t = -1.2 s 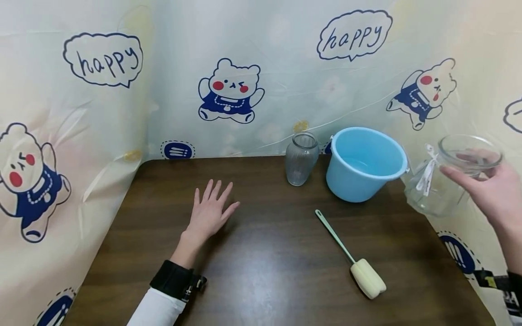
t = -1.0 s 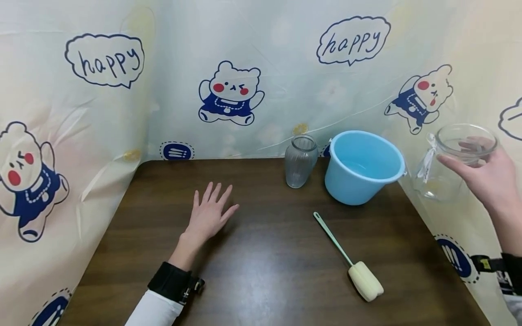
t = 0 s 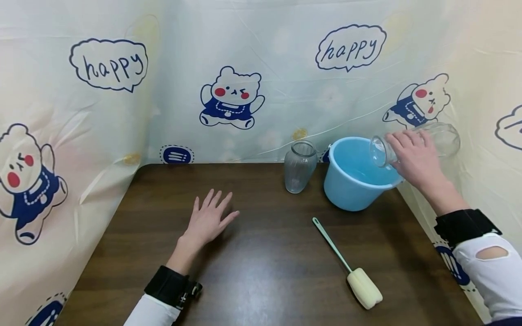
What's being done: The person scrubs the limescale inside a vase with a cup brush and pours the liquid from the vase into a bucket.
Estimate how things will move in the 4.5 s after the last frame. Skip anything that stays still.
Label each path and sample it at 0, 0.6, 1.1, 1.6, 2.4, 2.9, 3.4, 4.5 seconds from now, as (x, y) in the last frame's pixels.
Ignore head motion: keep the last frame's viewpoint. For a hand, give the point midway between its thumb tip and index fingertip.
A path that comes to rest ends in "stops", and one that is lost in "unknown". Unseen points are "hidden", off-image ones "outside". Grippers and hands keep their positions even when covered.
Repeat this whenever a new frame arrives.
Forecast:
clear glass vase with white ribbon: (416, 146) (416, 143) (417, 149) (409, 155) (357, 187) (297, 183) (269, 175) (258, 169)
right hand: (382, 150) (381, 151) (384, 150) (397, 154) (347, 174) (287, 170) (260, 163) (252, 160)

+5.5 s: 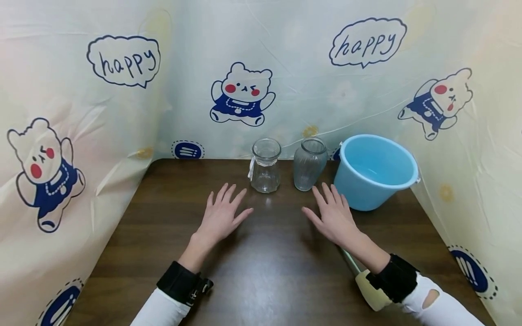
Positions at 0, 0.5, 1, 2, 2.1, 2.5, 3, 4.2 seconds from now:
ribbed grey glass vase: (309, 165) (309, 165) (309, 165) (314, 160) (314, 160) (315, 163) (302, 180) (282, 205)
left hand: (241, 200) (252, 198) (288, 173) (305, 152) (305, 152) (305, 153) (289, 170) (274, 199)
right hand: (300, 198) (307, 202) (315, 205) (315, 208) (315, 208) (317, 211) (317, 217) (313, 214)

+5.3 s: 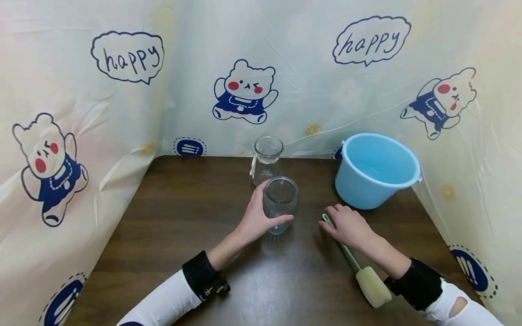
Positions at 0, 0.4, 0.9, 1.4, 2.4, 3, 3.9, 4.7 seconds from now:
sponge cup brush with green handle: (356, 264) (356, 264) (355, 264) (355, 264) (340, 206) (335, 124) (294, 177) (290, 197)
left hand: (273, 197) (273, 198) (271, 197) (248, 196) (229, 192) stops
right hand: (316, 220) (317, 222) (326, 229) (329, 237) (328, 186) (327, 112) (288, 169) (288, 190)

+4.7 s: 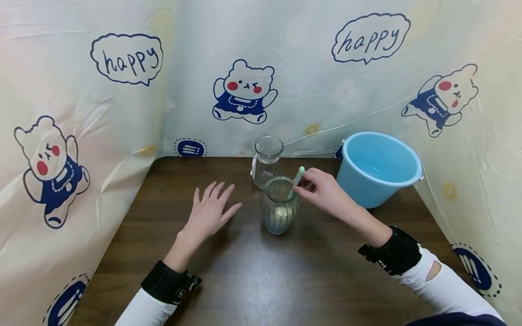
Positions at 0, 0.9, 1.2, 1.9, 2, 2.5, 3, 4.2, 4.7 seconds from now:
sponge cup brush with green handle: (290, 197) (290, 197) (289, 198) (289, 198) (289, 198) (284, 200) (282, 197) (289, 178) (289, 175)
right hand: (288, 189) (291, 189) (294, 191) (296, 177) (294, 172) (280, 182) (271, 187) (285, 154) (289, 151)

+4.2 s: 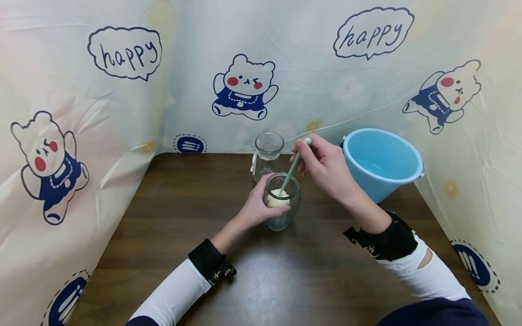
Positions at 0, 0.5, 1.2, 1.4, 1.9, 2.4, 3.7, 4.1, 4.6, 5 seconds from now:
sponge cup brush with green handle: (290, 175) (290, 172) (289, 174) (283, 184) (285, 184) (284, 183) (279, 192) (285, 176) (276, 192) (284, 179)
right hand: (286, 151) (291, 148) (291, 150) (280, 162) (280, 163) (277, 162) (270, 174) (283, 153) (266, 178) (278, 156)

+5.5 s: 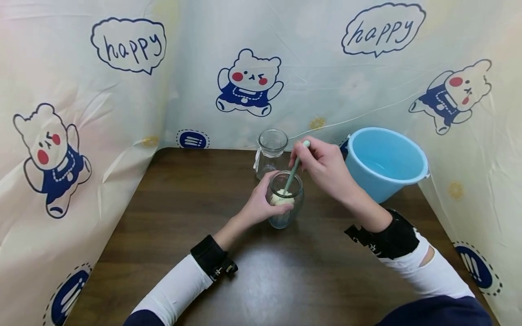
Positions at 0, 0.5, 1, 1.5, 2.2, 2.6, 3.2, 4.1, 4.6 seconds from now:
sponge cup brush with green handle: (291, 177) (288, 187) (290, 188) (295, 182) (296, 182) (295, 184) (296, 185) (300, 172) (295, 181)
right hand: (285, 153) (281, 168) (282, 169) (290, 160) (288, 160) (288, 162) (290, 164) (294, 155) (289, 162)

